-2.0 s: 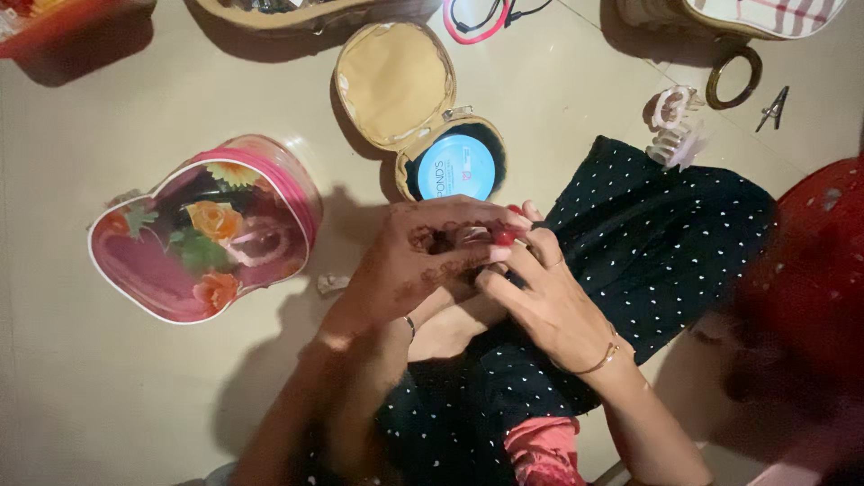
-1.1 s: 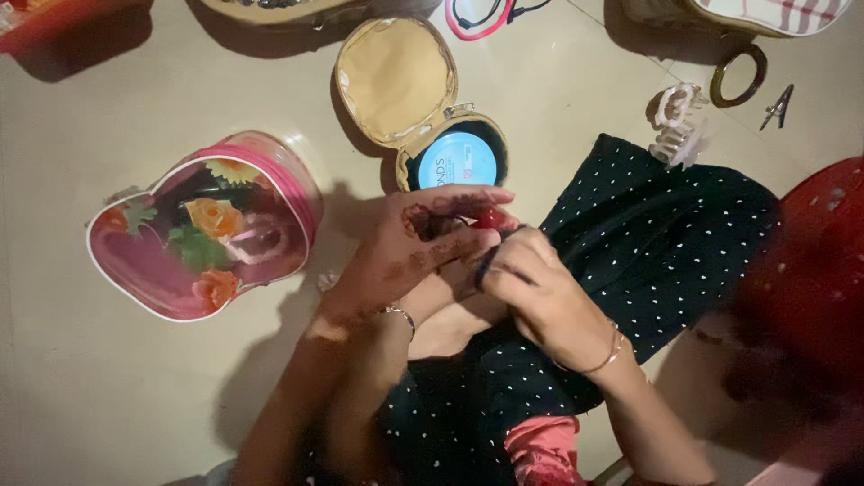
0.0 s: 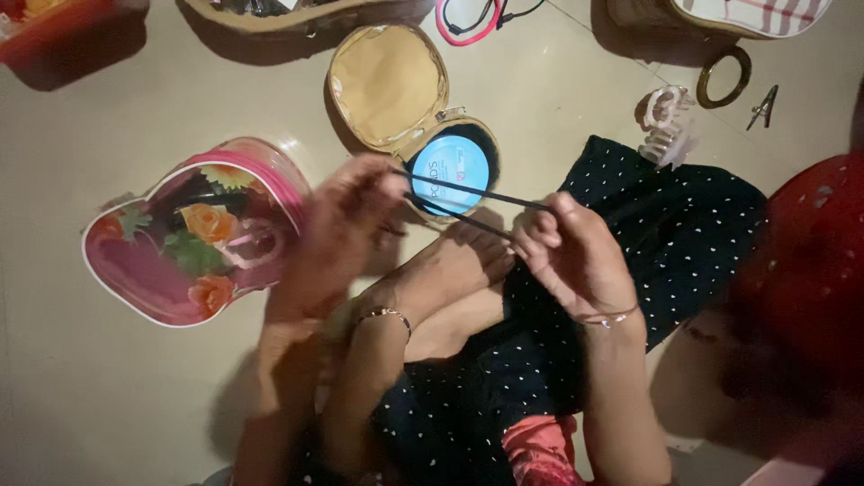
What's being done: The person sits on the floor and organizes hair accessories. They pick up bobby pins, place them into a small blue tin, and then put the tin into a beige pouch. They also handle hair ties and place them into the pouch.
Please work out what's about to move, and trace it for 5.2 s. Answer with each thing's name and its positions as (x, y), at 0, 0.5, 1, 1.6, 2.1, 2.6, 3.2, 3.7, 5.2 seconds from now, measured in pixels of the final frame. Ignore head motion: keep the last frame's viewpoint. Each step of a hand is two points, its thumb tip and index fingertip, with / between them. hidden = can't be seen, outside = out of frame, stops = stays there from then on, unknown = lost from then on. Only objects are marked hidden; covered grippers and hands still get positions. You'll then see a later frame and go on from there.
black hair tie with red beads: (459, 205) (466, 198) (468, 190) (504, 188) (505, 214) (506, 208) (503, 204) (452, 159) (449, 166)
thin black hair tie: (391, 228) hidden hidden (422, 199) hidden hidden hidden hidden hidden
left hand: (402, 179)/(412, 180) (450, 199)/(434, 183) (438, 191)/(421, 165) (460, 214)/(450, 145) (471, 245)/(470, 223) (474, 245)/(473, 218) (482, 234)/(474, 204) (344, 138)/(334, 130) (402, 157)/(403, 139)
right hand: (564, 202)/(554, 230) (519, 200)/(516, 184) (522, 198)/(529, 177) (515, 217)/(531, 186) (564, 216)/(561, 182) (535, 194)/(546, 180) (538, 194)/(549, 174) (605, 171)/(620, 164) (503, 161)/(509, 147)

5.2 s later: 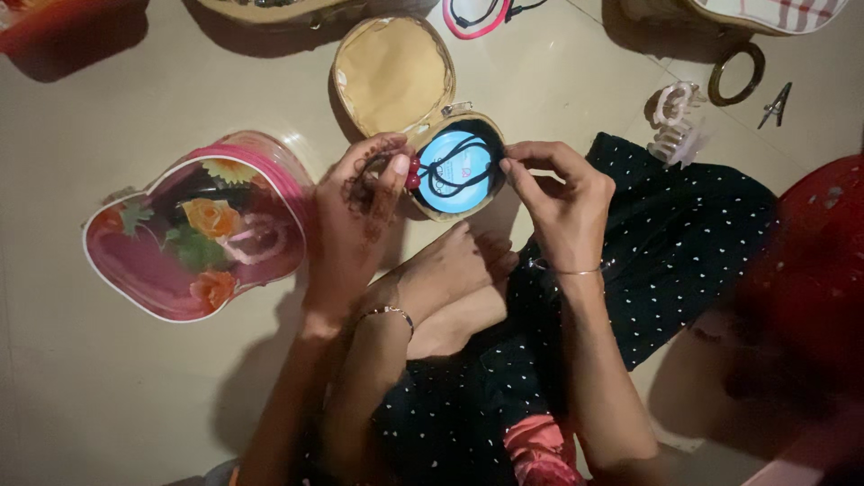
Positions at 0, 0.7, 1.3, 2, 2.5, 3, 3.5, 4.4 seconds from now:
black hair tie with red beads: (452, 167) (458, 161) (554, 113) hidden hidden hidden hidden (529, 175)
thin black hair tie: hidden (412, 172) (417, 176) (459, 175) (452, 152) (452, 141) (455, 149) (453, 152)
pink and black hair tie bunch: (477, 12) (477, 12) (477, 12) (477, 12) (477, 12) (477, 12) (477, 12) (511, 51)
left hand: (403, 158)/(405, 140) (384, 159)/(409, 136) (384, 162)/(406, 131) (433, 171)/(448, 148) (434, 187)/(449, 155) (426, 180)/(433, 150) (448, 174)/(441, 149) (457, 193)/(440, 151)
right hand: (507, 162)/(513, 149) (452, 201)/(457, 181) (560, 139)/(604, 140) (488, 166)/(493, 151) (473, 156)/(465, 138) (473, 149)/(461, 126) (471, 139)/(473, 125) (522, 81)/(526, 72)

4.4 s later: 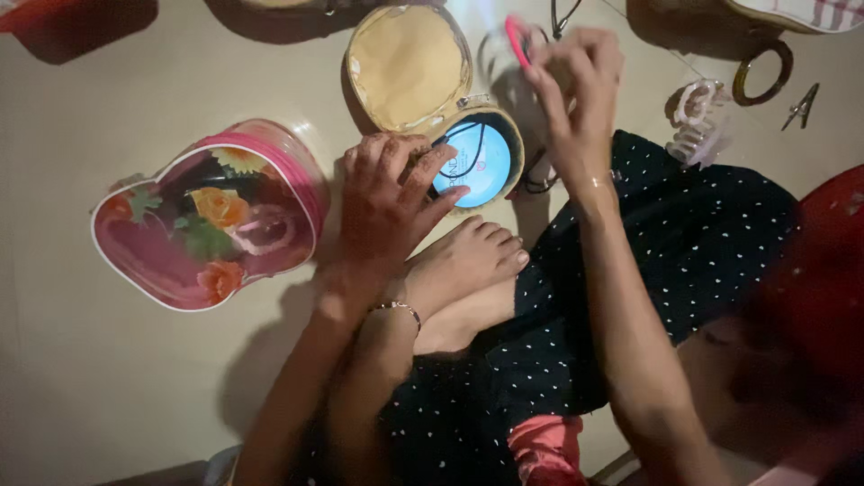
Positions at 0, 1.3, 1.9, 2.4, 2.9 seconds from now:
pink and black hair tie bunch: (522, 43) (459, 146) (468, 147) stops
thin black knotted hair tie: (563, 16) (563, 16) (547, 20) (539, 26) (439, 109)
left hand: (464, 188)/(448, 146) (455, 176)/(441, 146) (467, 190)/(451, 151) (437, 174)/(448, 148) (435, 163)/(455, 136)
right hand: (533, 75)/(537, 65) (482, 161)/(478, 137) (552, 41)/(563, 13) (554, 49)/(560, 39) (480, 160)/(467, 130)

